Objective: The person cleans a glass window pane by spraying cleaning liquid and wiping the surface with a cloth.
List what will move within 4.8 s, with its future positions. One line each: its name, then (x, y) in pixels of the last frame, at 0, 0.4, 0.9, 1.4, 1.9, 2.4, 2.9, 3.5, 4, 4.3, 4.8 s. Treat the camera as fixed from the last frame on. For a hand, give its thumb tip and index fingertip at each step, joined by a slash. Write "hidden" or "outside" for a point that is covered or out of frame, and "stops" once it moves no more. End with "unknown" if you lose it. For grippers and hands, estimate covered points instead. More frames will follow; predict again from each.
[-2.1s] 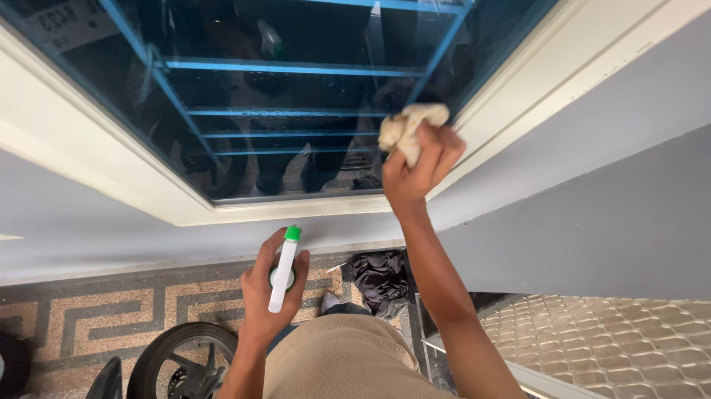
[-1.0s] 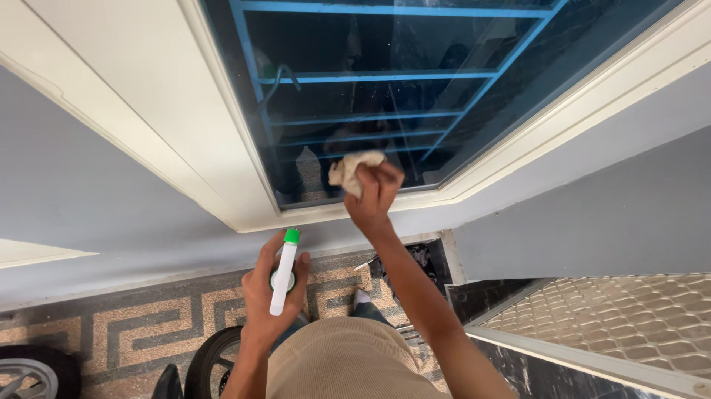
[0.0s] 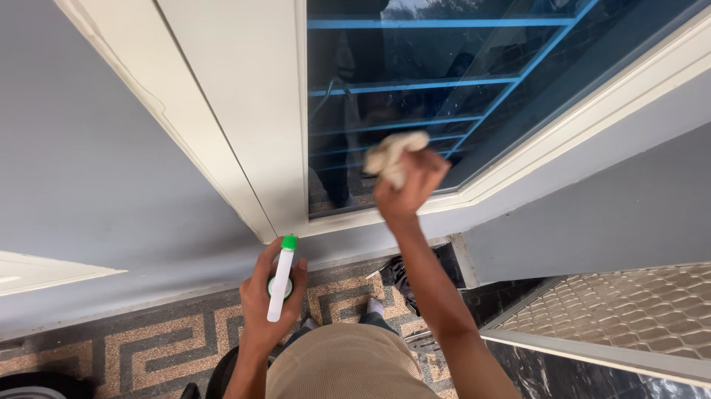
white spray bottle with green nozzle: (280, 282) (276, 280) (285, 279) (325, 275) (369, 267) (415, 251) (442, 254) (453, 253) (452, 251) (448, 253) (444, 256)
cream cloth with yellow stripes: (392, 155) (356, 98) (413, 137) (370, 184) (549, 105) (445, 178) (569, 108) (511, 156) (485, 170) (463, 189) (487, 171)
left hand: (303, 263)/(286, 237) (299, 262)/(283, 236) (308, 262)/(292, 235) (346, 258)/(332, 233) (388, 250)/(375, 224) (432, 235)/(417, 211) (458, 238)/(443, 213) (467, 239)/(452, 214) (464, 240)/(451, 215) (461, 242)/(447, 218) (456, 245)/(442, 220)
right hand: (395, 158)/(402, 146) (355, 125)/(366, 97) (410, 145)/(425, 128) (371, 187)/(376, 178) (541, 123)/(564, 100) (446, 187)/(452, 175) (562, 117)/(587, 103) (509, 163)/(523, 151) (485, 184)/(493, 170) (466, 202)/(472, 188) (488, 182)/(498, 170)

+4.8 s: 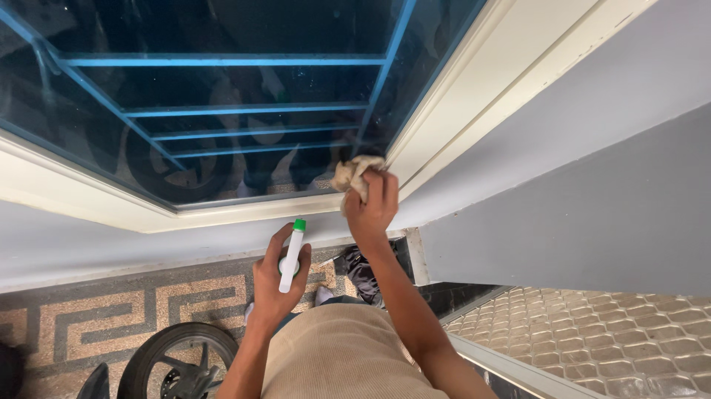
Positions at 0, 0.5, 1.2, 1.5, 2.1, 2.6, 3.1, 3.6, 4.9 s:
white spray bottle with green nozzle: (290, 260) (275, 265) (209, 279) (188, 287) (127, 300) (81, 306) (85, 303) (103, 295) (251, 281)
cream cloth with yellow stripes: (355, 174) (339, 183) (298, 192) (306, 153) (225, 189) (88, 153) (159, 209) (165, 211) (294, 203)
left hand: (307, 250)/(293, 222) (292, 251)/(276, 226) (230, 263)/(211, 239) (208, 270)/(191, 245) (153, 282)/(134, 256) (109, 287)/(88, 260) (111, 286)/(92, 260) (129, 279)/(109, 252) (270, 264)/(251, 242)
right hand: (360, 185)/(364, 174) (342, 188)/(345, 181) (308, 196)/(296, 186) (315, 165)/(313, 149) (231, 189)/(224, 183) (114, 166)/(80, 144) (173, 218)/(156, 207) (175, 224)/(163, 208) (300, 214)/(295, 203)

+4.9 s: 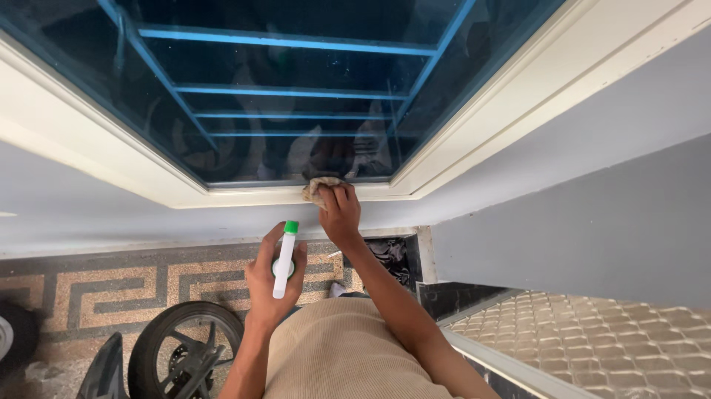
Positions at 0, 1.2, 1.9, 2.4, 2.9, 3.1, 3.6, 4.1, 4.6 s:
white spray bottle with green nozzle: (283, 263) (262, 268) (173, 263) (150, 256) (152, 254) (179, 250) (227, 248) (268, 250) (301, 254)
cream cloth with yellow stripes: (320, 190) (338, 171) (297, 181) (227, 186) (286, 159) (250, 165) (341, 166) (325, 151) (413, 88)
left hand: (302, 247)/(285, 224) (281, 253)/(261, 230) (195, 250)/(176, 222) (175, 241)/(158, 213) (177, 241)/(162, 212) (203, 237)/(189, 210) (248, 236)/(234, 208) (288, 238)/(274, 213) (319, 239)/(304, 214)
right hand: (325, 201)/(321, 190) (344, 177)/(346, 172) (303, 186)/(302, 179) (236, 192)/(229, 186) (291, 174)/(289, 161) (260, 172)/(255, 165) (343, 168)/(347, 160) (334, 157)/(333, 145) (417, 102)/(423, 82)

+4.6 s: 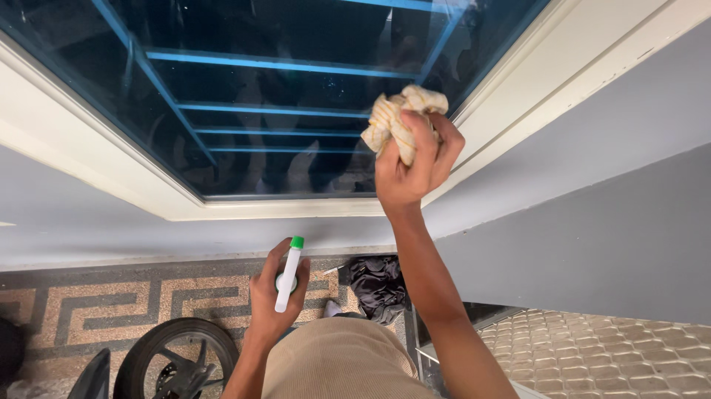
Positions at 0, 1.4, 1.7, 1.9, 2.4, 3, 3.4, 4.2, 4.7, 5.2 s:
white spray bottle with green nozzle: (287, 278) (208, 265) (162, 268) (132, 272) (96, 277) (186, 264) (248, 257) (290, 264) (258, 269) (201, 266)
cream cloth with yellow stripes: (401, 120) (410, 109) (243, 79) (190, 133) (95, 32) (370, 37) (414, 134) (385, 150) (356, 55) (310, 155)
left hand: (306, 264)/(292, 238) (237, 245)/(222, 216) (197, 247)/(181, 218) (170, 248)/(154, 220) (135, 253)/(118, 225) (222, 248)/(212, 216) (278, 244)/(269, 214) (314, 248)/(300, 221) (284, 248)/(270, 223) (232, 246)/(216, 219)
right hand: (405, 132)/(410, 116) (397, 126)/(411, 98) (239, 105)/(234, 75) (198, 138)/(175, 121) (110, 57)/(57, 12) (344, 66)/(364, 20) (403, 136)/(428, 115) (384, 153)/(385, 135) (341, 76)/(352, 39) (307, 157)/(304, 144)

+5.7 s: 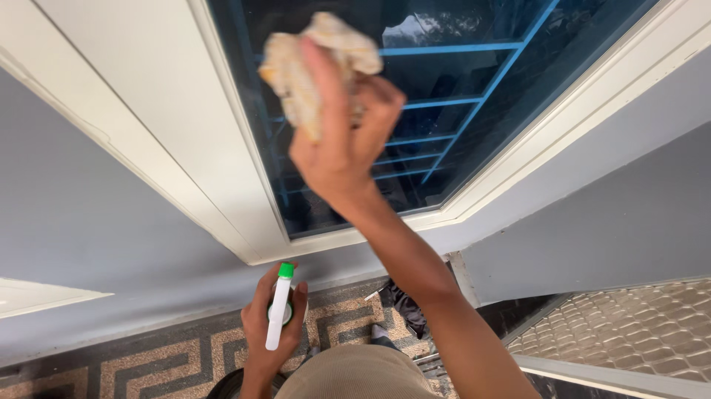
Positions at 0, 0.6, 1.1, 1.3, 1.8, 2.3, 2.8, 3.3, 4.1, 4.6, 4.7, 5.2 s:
white spray bottle with green nozzle: (279, 309) (297, 304) (377, 283) (400, 281) (389, 289) (337, 307) (272, 328) (275, 328) (373, 297) (405, 295) (406, 296) (399, 297)
cream cloth with yellow stripes: (315, 71) (361, 44) (566, 53) (531, 85) (509, 68) (325, 162) (257, 104) (314, 138) (537, 78) (484, 140) (478, 145) (449, 124)
left hand: (302, 285)/(287, 259) (321, 282)/(306, 255) (398, 266)/(386, 239) (419, 263)/(404, 239) (406, 267)/(390, 244) (354, 281)/(337, 260) (295, 302)/(278, 279) (299, 303)/(282, 276) (392, 277)/(379, 252) (420, 274)/(404, 252) (420, 273)/(403, 252) (413, 276)/(396, 256)
right hand: (313, 93)/(317, 55) (348, 65)/(363, 28) (539, 66)/(592, 25) (511, 101)/(549, 67) (486, 85)/(524, 45) (325, 162)/(315, 152) (255, 121)/(241, 96) (311, 145)/(306, 130) (518, 98)/(553, 61) (478, 143)/(489, 124) (471, 150)/(481, 133) (436, 147)/(449, 119)

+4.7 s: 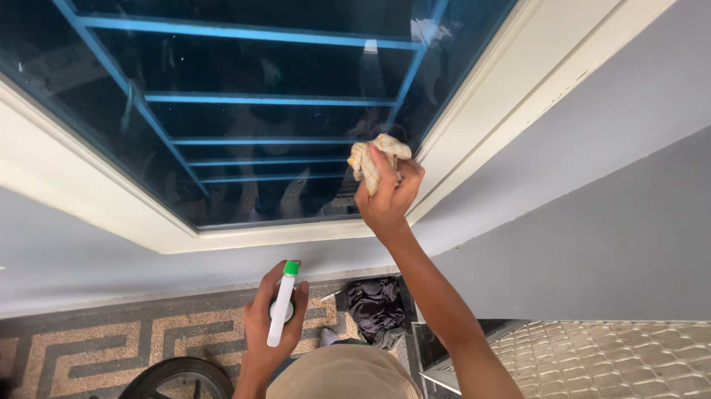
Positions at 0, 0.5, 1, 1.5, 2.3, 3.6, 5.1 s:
white spray bottle with green nozzle: (281, 307) (272, 307) (224, 306) (157, 314) (92, 321) (287, 287) (217, 308)
cream cloth with yellow stripes: (377, 160) (339, 132) (349, 147) (230, 191) (144, 160) (477, 76) (269, 117)
left hand: (305, 285)/(290, 261) (295, 287)/(279, 263) (252, 286)/(237, 261) (190, 292)/(174, 266) (131, 297)/(113, 270) (313, 268)/(303, 242) (242, 282)/(221, 256)
right hand: (374, 164)/(375, 147) (328, 154)/(335, 127) (347, 160)/(349, 134) (236, 193)/(221, 182) (157, 167)/(121, 147) (461, 87)/(506, 46) (261, 128)/(258, 101)

